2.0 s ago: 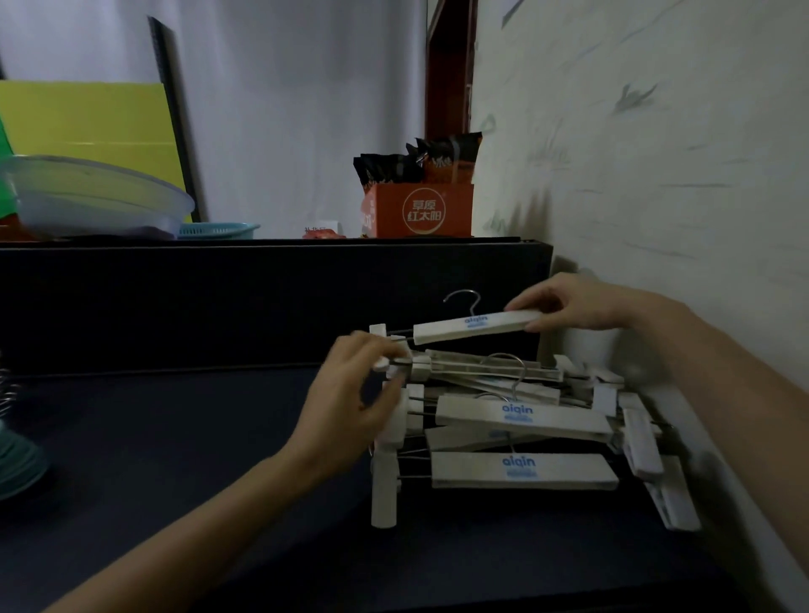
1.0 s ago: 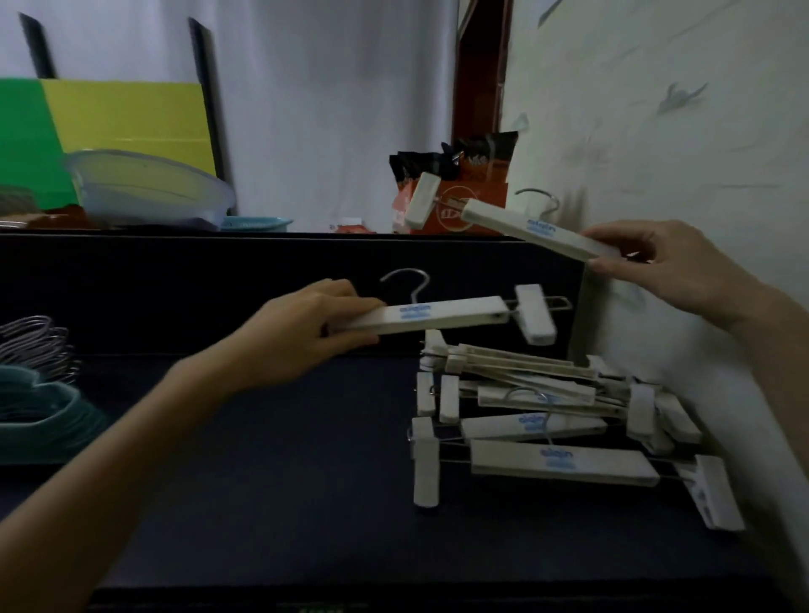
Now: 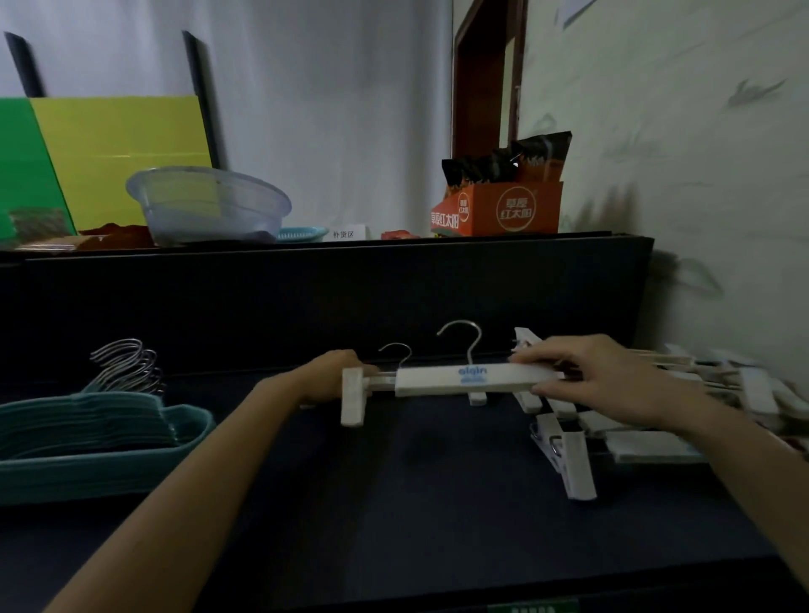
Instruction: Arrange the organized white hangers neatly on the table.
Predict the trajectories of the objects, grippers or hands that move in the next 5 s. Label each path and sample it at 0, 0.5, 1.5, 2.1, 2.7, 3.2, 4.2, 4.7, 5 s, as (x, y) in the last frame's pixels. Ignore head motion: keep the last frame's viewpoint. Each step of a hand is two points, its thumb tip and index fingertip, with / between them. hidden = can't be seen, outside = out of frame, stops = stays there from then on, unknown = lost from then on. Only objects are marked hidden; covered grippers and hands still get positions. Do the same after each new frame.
white clip hanger: (474, 378) (396, 414) (405, 404) stops
white clip hanger: (683, 446) (683, 446) (683, 446) (683, 446) (731, 455) (588, 460) (408, 456) (403, 488) (399, 468)
white clip hanger: hidden hidden (615, 352) (600, 347) (630, 287) (613, 263) (508, 352) (514, 353) (518, 342)
left hand: (367, 385)/(374, 379) (342, 385)/(354, 374) (509, 362)/(508, 360) (650, 431)/(629, 418) (707, 467)/(689, 429) (566, 510)/(566, 421) (377, 461)/(390, 431) (360, 509)/(389, 461) (356, 499)/(384, 445)
right hand: (526, 384)/(499, 354) (439, 414)/(424, 391) (627, 327)/(613, 327) (604, 345)/(590, 345) (646, 292)/(634, 273) (643, 271)/(619, 246) (528, 368)/(494, 329) (528, 369)/(498, 330) (535, 356)/(506, 322)

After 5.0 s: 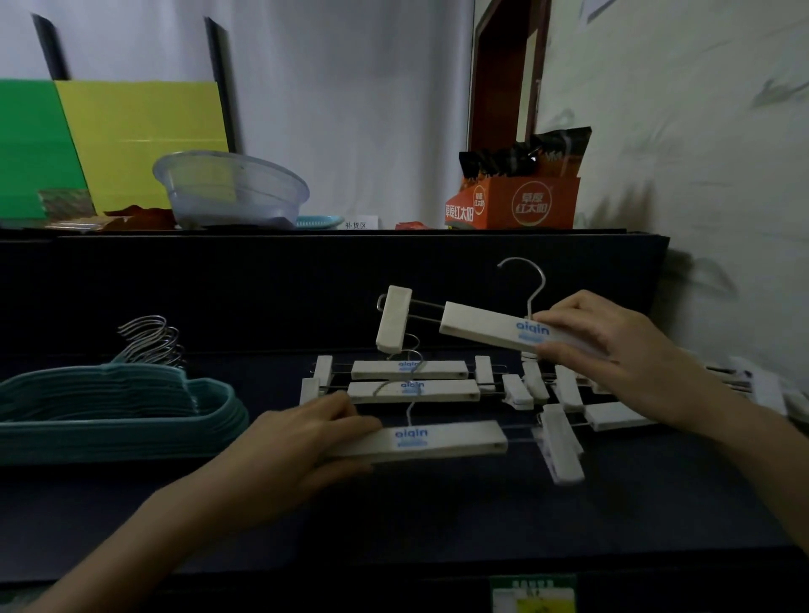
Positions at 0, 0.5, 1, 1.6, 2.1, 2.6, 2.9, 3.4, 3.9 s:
white clip hanger: (412, 441) (415, 415) (427, 405) stops
white clip hanger: (528, 334) (515, 357) (428, 472) (405, 447) (386, 454) stops
white clip hanger: hidden hidden (648, 356) (648, 356) (648, 356) (663, 316) (712, 270) (775, 247) (705, 272)
white clip hanger: (647, 368) (647, 368) (647, 368) (647, 368) (647, 368) (647, 368) (636, 367) (650, 304) (510, 385)
left hand: (371, 468)/(397, 423) (381, 430)/(399, 393) (363, 388)/(376, 374) (368, 364)/(377, 357) (497, 364)/(499, 364) (582, 353)/(577, 353) (602, 364)/(602, 342) (620, 311)/(615, 297) (491, 407)/(461, 353)
right hand: (547, 342)/(519, 311) (535, 366)/(505, 338) (431, 477)/(420, 447) (411, 448)/(407, 419) (629, 334)/(618, 326) (656, 322)/(645, 328) (701, 281)/(695, 285) (767, 256)/(754, 260) (715, 278)/(675, 269)

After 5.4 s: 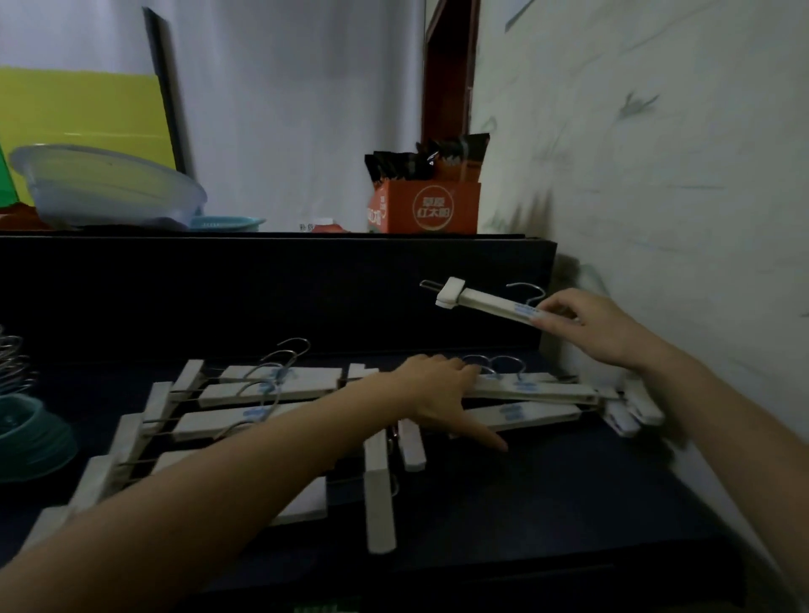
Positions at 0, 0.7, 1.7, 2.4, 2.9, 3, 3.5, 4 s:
white clip hanger: (518, 311) (473, 359) (474, 366) stops
white clip hanger: (525, 391) (581, 453) (578, 441) (512, 364) (499, 395) stops
white clip hanger: (508, 378) (545, 423) (551, 429) (551, 429) (563, 473) stops
white clip hanger: (512, 415) (567, 480) (585, 488) (568, 490) (597, 533) (596, 532) (595, 528) (609, 533)
left hand: (501, 437)/(483, 362) (547, 499)/(551, 415) (529, 449)/(509, 435) (474, 372)/(458, 365) (464, 399)/(449, 390) (458, 398)/(443, 388) (488, 398)/(484, 372) (517, 483)/(516, 460)
right hand: (529, 314)/(529, 311) (481, 359)/(477, 351) (657, 526)/(579, 468) (556, 514)/(522, 420) (592, 575)/(545, 470) (594, 576)/(544, 468) (602, 573)/(562, 461) (630, 564)/(601, 509)

